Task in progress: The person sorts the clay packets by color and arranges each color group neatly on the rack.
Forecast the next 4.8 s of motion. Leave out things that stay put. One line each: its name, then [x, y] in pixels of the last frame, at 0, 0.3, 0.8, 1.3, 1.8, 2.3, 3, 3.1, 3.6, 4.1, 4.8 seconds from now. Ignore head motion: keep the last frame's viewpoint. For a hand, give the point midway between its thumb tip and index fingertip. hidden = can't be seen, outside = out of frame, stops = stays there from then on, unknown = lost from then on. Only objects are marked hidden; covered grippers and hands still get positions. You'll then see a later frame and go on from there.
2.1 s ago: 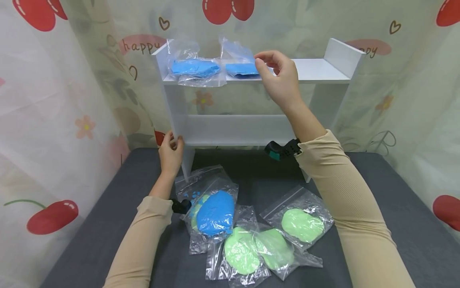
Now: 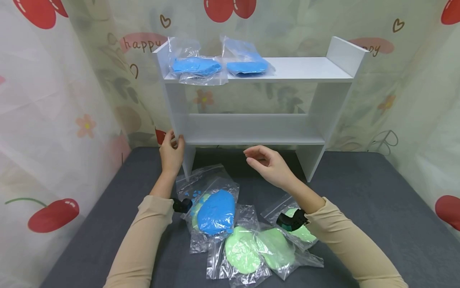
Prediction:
bag of blue clay: [215, 211] [215, 211] [215, 211] [215, 211] [215, 211] [215, 211] [216, 211] [217, 211] [217, 211] [221, 208] [226, 203]
right hand: [245, 157] [242, 164] [234, 175] [228, 182] [222, 186] [220, 190] [221, 194] [221, 194] [223, 196] [227, 196] [232, 191]

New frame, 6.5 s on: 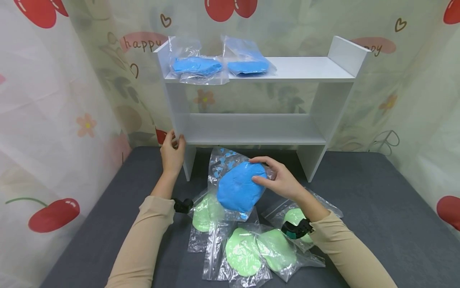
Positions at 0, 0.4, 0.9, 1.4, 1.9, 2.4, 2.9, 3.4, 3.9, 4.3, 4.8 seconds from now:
bag of blue clay: [240, 186] [241, 183] [241, 182] [245, 181] [250, 176] [258, 160] [268, 145] [286, 130] [298, 125] [311, 121] [323, 114]
right hand: [251, 170] [254, 166] [257, 170] [262, 170] [270, 165] [280, 152] [294, 138] [313, 124] [327, 119] [341, 114] [355, 111]

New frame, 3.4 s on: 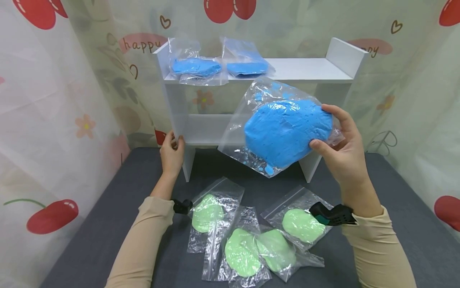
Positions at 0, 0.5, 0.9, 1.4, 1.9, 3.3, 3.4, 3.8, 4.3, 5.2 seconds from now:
bag of blue clay: [285, 130] [297, 125] [309, 121] [321, 115] [329, 95] [320, 42] [316, 42] [311, 52] [307, 63] [306, 65]
right hand: [312, 124] [325, 119] [339, 115] [352, 111] [363, 95] [345, 47] [341, 46] [331, 52] [324, 61] [324, 69]

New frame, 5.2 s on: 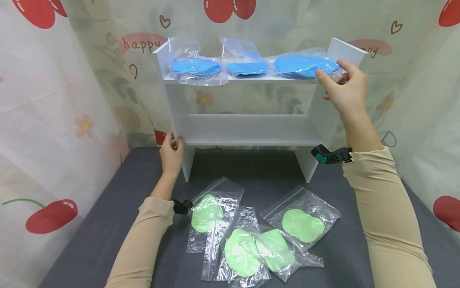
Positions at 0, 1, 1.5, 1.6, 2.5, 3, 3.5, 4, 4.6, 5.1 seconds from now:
right hand: [324, 69] [328, 89] [313, 117] [308, 125] [296, 167] [296, 180] [300, 189] [300, 195] [300, 202] [300, 205]

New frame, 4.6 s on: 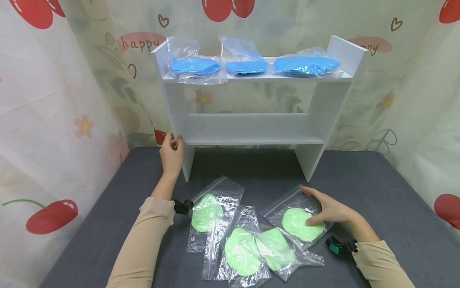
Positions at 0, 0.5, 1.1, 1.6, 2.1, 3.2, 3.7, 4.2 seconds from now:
bag of green clay: [303, 224] [303, 224] [302, 223] [301, 221] [297, 215] [287, 204] [285, 199] [284, 196]
right hand: [300, 201] [300, 203] [298, 207] [298, 205] [300, 198] [297, 188] [296, 184] [296, 183]

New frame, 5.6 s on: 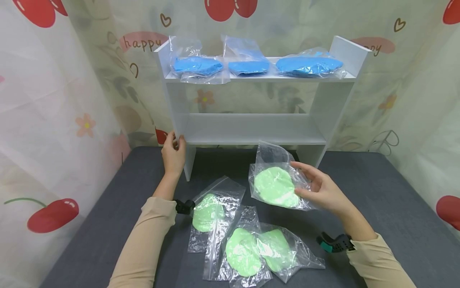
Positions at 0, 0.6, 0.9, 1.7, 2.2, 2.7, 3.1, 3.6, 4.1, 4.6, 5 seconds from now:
bag of green clay: [276, 185] [267, 176] [262, 170] [252, 157] [243, 151] [234, 145] [228, 143] [223, 140] [220, 138] [215, 137] [212, 136]
right hand: [291, 177] [283, 168] [279, 163] [270, 152] [261, 147] [253, 141] [247, 139] [240, 135] [238, 132] [234, 133] [231, 135]

